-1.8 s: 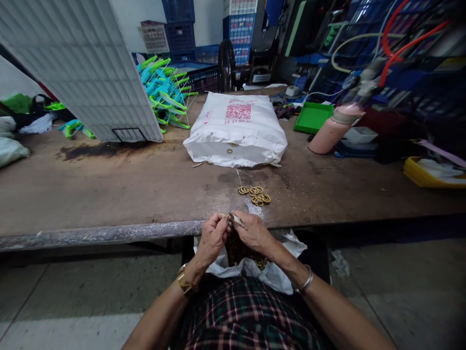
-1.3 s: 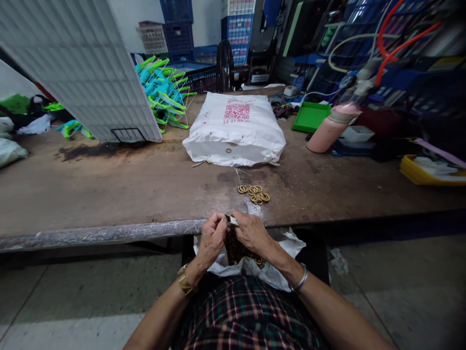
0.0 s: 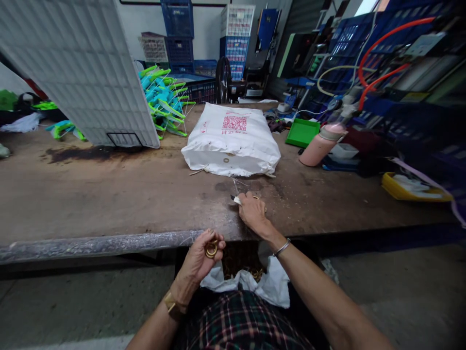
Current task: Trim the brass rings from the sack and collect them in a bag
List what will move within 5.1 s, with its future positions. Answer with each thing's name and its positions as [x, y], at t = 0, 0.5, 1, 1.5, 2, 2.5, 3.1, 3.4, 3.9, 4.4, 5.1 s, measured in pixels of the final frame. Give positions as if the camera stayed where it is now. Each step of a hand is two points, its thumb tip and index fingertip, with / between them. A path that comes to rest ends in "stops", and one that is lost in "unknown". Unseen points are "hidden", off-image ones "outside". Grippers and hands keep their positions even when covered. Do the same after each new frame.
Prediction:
small white-handled trimming knife: [236, 199] [239, 213] [232, 221] [231, 220] [226, 231] [226, 231] [234, 202] [230, 207] [231, 213] [227, 220] [237, 220]
brass ring: hidden [228, 217] [223, 225] [221, 227] [220, 229] [220, 230] [213, 245] hidden hidden hidden hidden
brass ring: hidden [239, 201] [239, 201] [239, 201] [239, 201] [239, 201] [232, 208] [228, 211] [223, 217] [219, 226] [230, 231]
left hand: [215, 231]/[216, 237] [217, 222]/[217, 220] [224, 227]/[221, 233] [222, 229]/[220, 235] [221, 228]/[219, 235] [221, 229]/[218, 239] [216, 230]/[217, 238] [211, 231]/[214, 230] [203, 223]/[201, 234] [216, 222]/[215, 225] [227, 226]/[226, 234]
right hand: [241, 203]/[240, 201] [231, 212]/[232, 219] [222, 222]/[228, 231] [222, 221]/[225, 229] [230, 235]/[224, 235] [230, 237]/[223, 233] [240, 205]/[239, 203] [238, 209]/[234, 207] [229, 214]/[231, 212] [228, 223]/[225, 220] [227, 221]/[231, 230]

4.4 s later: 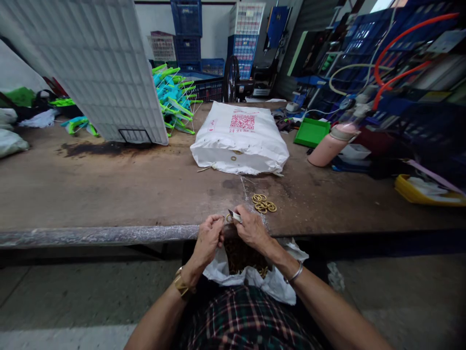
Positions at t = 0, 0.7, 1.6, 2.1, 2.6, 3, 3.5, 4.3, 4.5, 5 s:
small white-handled trimming knife: [235, 216] [245, 216] [248, 222] [242, 226] [250, 218] [264, 209] [266, 208] [257, 215] [256, 216] [252, 218]
brass ring: [229, 220] [240, 225] [252, 221] [254, 221] [272, 230] [253, 240] hidden hidden hidden hidden
left hand: [225, 217]/[224, 221] [237, 221]/[235, 229] [245, 220]/[241, 228] [247, 220]/[242, 229] [255, 234]/[250, 243] [249, 232]/[247, 234] [245, 231]/[242, 237] [244, 229]/[249, 223] [244, 228]/[248, 229] [244, 226]/[242, 233]
right hand: [236, 219]/[233, 216] [236, 216]/[239, 226] [246, 223]/[242, 224] [248, 231]/[242, 227] [257, 222]/[251, 218] [268, 213]/[264, 204] [268, 210]/[264, 205] [247, 223]/[245, 220] [245, 221]/[245, 223] [244, 221]/[247, 229]

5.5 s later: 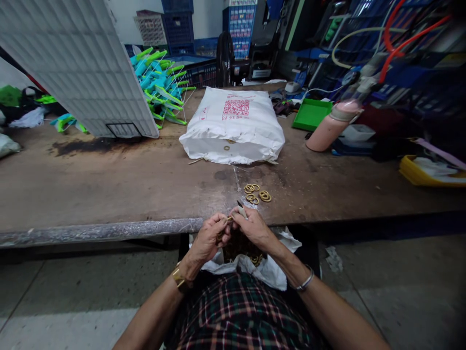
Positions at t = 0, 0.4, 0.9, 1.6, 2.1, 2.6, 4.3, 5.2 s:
small white-handled trimming knife: [242, 210] [234, 221] [231, 219] [249, 184] [234, 202] [234, 203] hidden [245, 218]
brass ring: [229, 219] [228, 219] [226, 219] [213, 226] hidden hidden hidden hidden
brass ring: hidden hidden hidden hidden hidden [226, 206] hidden [240, 214]
left hand: [228, 219]/[226, 225] [228, 218]/[225, 225] [227, 223]/[224, 232] [213, 216]/[218, 222] [217, 205]/[217, 213] [227, 207]/[226, 215] [252, 214]/[249, 225] [241, 211]/[240, 220]
right hand: [233, 213]/[232, 220] [235, 225]/[231, 227] [239, 223]/[234, 219] [250, 187]/[251, 186] [235, 205]/[228, 202] [227, 204]/[228, 211] [254, 208]/[253, 214] [247, 222]/[242, 223]

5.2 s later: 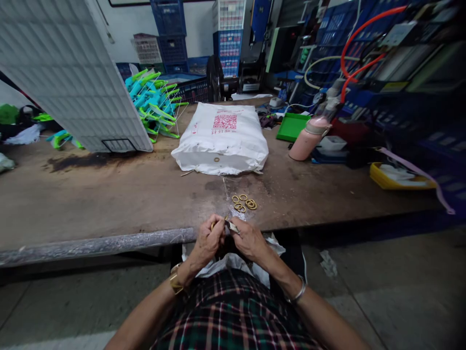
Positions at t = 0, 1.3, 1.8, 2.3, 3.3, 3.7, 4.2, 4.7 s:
small white-handled trimming knife: [232, 227] [248, 190] [250, 189] [247, 217] [237, 229] [236, 229] [228, 239] [231, 231]
brass ring: hidden hidden hidden [236, 218] [225, 232] [225, 234] [221, 237] [223, 238]
left hand: [225, 220]/[225, 229] [228, 241]/[224, 242] [223, 241]/[219, 242] [224, 250]/[224, 254] [225, 233]/[225, 239] [223, 233]/[223, 241] [224, 233]/[222, 241] [223, 240]/[223, 249]
right hand: [234, 230]/[229, 231] [245, 194]/[247, 193] [248, 193]/[247, 193] [238, 216]/[235, 215] [227, 229]/[232, 239] [226, 231]/[226, 240] [231, 244]/[226, 245] [238, 236]/[233, 233]

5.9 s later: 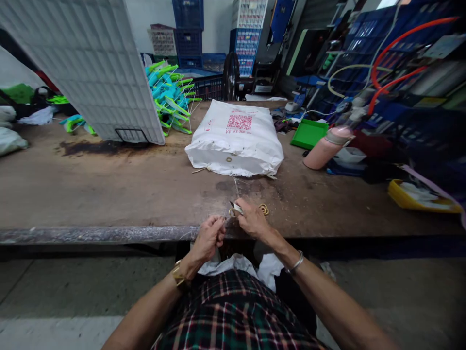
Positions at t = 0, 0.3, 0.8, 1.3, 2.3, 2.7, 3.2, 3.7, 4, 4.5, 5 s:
small white-handled trimming knife: [237, 207] [239, 218] [239, 218] [238, 224] [253, 213] [252, 208] [250, 212] [239, 219] [238, 220] [237, 227] [233, 229]
brass ring: [232, 213] [226, 225] [228, 227] [229, 228] [227, 233] [216, 247] hidden hidden hidden hidden hidden
brass ring: hidden hidden hidden hidden hidden hidden [240, 213] [227, 223] [229, 224] [229, 223] [228, 227]
left hand: [226, 217]/[224, 222] [227, 221]/[225, 227] [228, 226]/[228, 230] [229, 228]/[226, 234] [230, 229]/[229, 237] [225, 229]/[226, 229] [227, 223]/[226, 227] [228, 224]/[226, 230] stops
right hand: [237, 211]/[234, 209] [229, 219]/[231, 225] [229, 222]/[231, 229] [233, 225]/[231, 230] [253, 217]/[250, 214] [250, 208]/[253, 208] [245, 210]/[244, 210] [230, 219]/[231, 225] [230, 220]/[234, 227] [236, 228]/[235, 232] [237, 234]/[232, 232]

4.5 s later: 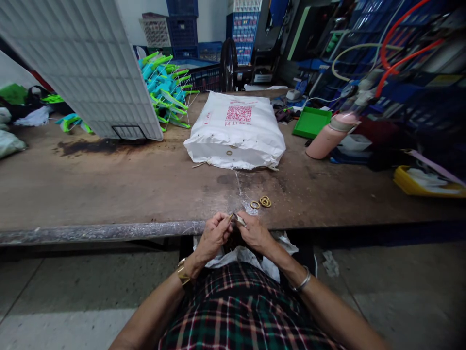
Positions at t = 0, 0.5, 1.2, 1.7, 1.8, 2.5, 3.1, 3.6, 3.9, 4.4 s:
small white-handled trimming knife: [240, 220] [236, 222] [256, 204] [252, 207] [247, 208] [239, 211] [240, 219] [232, 223] [240, 214] [265, 200]
brass ring: [232, 217] [231, 220] [226, 226] [221, 232] hidden hidden hidden hidden hidden hidden
brass ring: [255, 205] [255, 205] [248, 209] [243, 211] [242, 212] [227, 219] [228, 218] [226, 222] [239, 222] [224, 233]
right hand: [239, 221]/[238, 226] [240, 227]/[234, 225] [256, 206]/[257, 203] [252, 209]/[251, 207] [245, 211]/[244, 210] [231, 214]/[235, 223] [234, 218]/[235, 226] [233, 225]/[229, 227] [245, 218]/[240, 216] [263, 202]/[265, 200]

